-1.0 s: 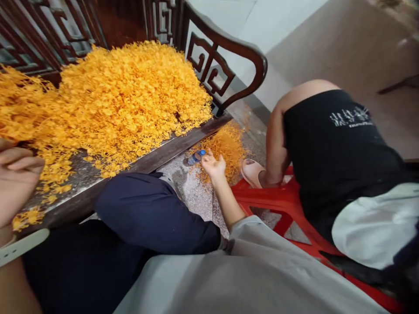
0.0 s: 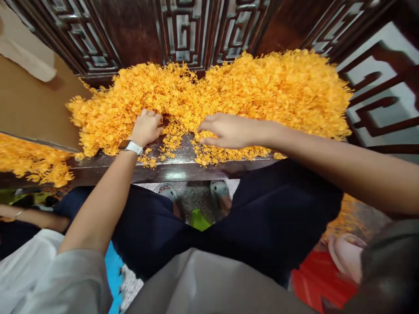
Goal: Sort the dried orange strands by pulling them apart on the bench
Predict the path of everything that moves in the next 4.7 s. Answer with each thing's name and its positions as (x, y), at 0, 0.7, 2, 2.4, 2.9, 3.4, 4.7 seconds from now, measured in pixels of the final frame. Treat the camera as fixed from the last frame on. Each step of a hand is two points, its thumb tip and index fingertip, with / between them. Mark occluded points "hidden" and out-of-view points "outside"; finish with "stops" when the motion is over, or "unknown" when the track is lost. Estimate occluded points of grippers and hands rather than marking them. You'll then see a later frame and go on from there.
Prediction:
branched orange flower sprig: hidden hidden (219, 69) (236, 41) (289, 3) outside (219, 120)
left hand: (162, 128)/(162, 120) (156, 113)/(157, 106) (166, 104)/(155, 91) (168, 108)/(152, 94) (167, 116)/(154, 103) (185, 104)/(162, 78) (208, 116)/(189, 125)
right hand: (201, 147)/(198, 139) (169, 122)/(168, 114) (203, 70)/(208, 73) (234, 39)/(219, 52) unknown

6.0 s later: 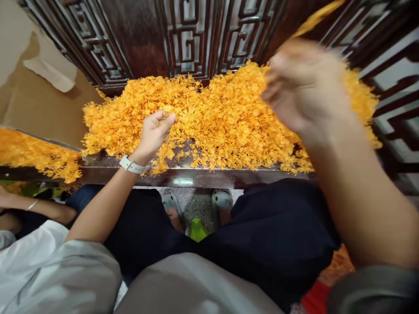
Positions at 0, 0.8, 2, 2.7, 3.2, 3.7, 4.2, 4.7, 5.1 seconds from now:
branched orange flower sprig: (175, 129) (191, 112) (197, 132) (187, 142) (178, 137) (151, 134) (198, 123) (208, 141) (229, 128)
left hand: (179, 114)/(170, 123) (172, 96)/(166, 103) (180, 98)/(195, 118) (197, 118)/(188, 124) (182, 106)/(173, 117) (137, 79)/(139, 104) (192, 119)/(181, 122) (196, 137)/(185, 145) (197, 132)/(188, 142)
right hand: (248, 77)/(257, 82) (272, 139)/(219, 132) (214, 125)/(213, 118) (190, 138)/(198, 142) (208, 121)/(223, 132) (218, 103)/(220, 105) (206, 117)/(217, 117) (239, 147)/(254, 148) (254, 101)/(277, 113)

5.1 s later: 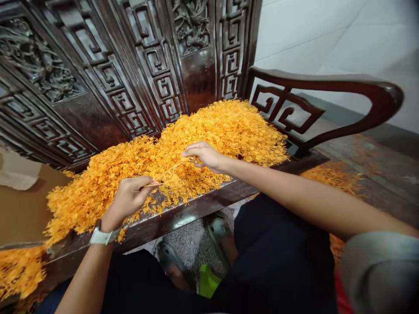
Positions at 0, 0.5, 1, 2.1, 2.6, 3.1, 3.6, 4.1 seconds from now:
branched orange flower sprig: (170, 174) (172, 175) (113, 197) (178, 183) (153, 192) (163, 190) (148, 195) (162, 178)
left hand: (151, 185)/(145, 196) (156, 185)/(153, 198) (102, 183)/(104, 190) (165, 190)/(158, 199) (137, 196)/(136, 203) (141, 199)/(151, 193) (129, 199)/(137, 201) (157, 187)/(151, 198)
right hand: (176, 154)/(195, 155) (185, 119)/(202, 126) (222, 92)/(229, 103) (178, 143)/(188, 152) (223, 107)/(228, 116) (171, 148)/(177, 153) (186, 127)/(202, 136) (162, 150)/(166, 166)

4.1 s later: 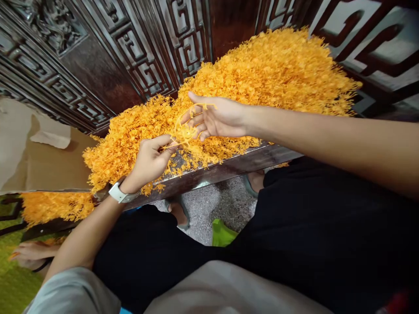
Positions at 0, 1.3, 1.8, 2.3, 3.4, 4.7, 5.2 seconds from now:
branched orange flower sprig: (183, 135) (165, 149) (164, 150) (165, 153) (158, 149) (183, 143) (157, 154)
left hand: (177, 145)/(172, 156) (170, 124)/(170, 137) (174, 134)/(172, 140) (172, 133)/(170, 142) (156, 127)/(158, 136) (184, 135)/(185, 143) (164, 139)/(160, 145)
right hand: (182, 99)/(188, 120) (227, 72)/(239, 76) (193, 75)/(223, 96) (214, 86)/(230, 96) (228, 53)/(222, 73) (209, 75)/(220, 99) unknown

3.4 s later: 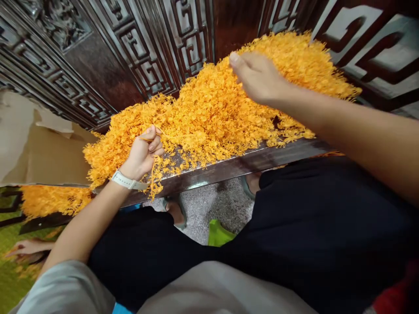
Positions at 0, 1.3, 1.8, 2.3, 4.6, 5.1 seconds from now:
branched orange flower sprig: (158, 147) (182, 142) (157, 151) (158, 113) (145, 82) (135, 83)
left hand: (157, 126)/(158, 134) (184, 134)/(184, 142) (164, 137)/(159, 143) (147, 99)/(157, 115) (144, 69)/(147, 74) (132, 88)/(134, 92)
right hand: (229, 55)/(223, 74) (210, 76)/(220, 100) unknown

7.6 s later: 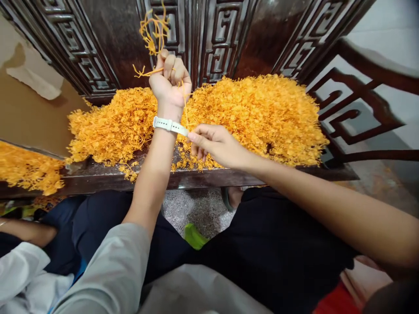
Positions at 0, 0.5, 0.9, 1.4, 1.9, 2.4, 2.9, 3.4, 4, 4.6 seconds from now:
branched orange flower sprig: (159, 51) (149, 33) (257, 35) outside outside (216, 111) outside hidden hidden hidden
left hand: (136, 57)/(155, 59) (144, 50)/(154, 53) (244, 58)/(235, 84) (347, 6)/(342, 39) outside (233, 110)/(234, 110) (235, 164)/(235, 154) (180, 131)/(175, 130) (167, 132)/(171, 128) (144, 131)/(141, 110)
right hand: (186, 133)/(194, 144) (252, 80)/(196, 121) (316, 30)/(301, 72) unknown

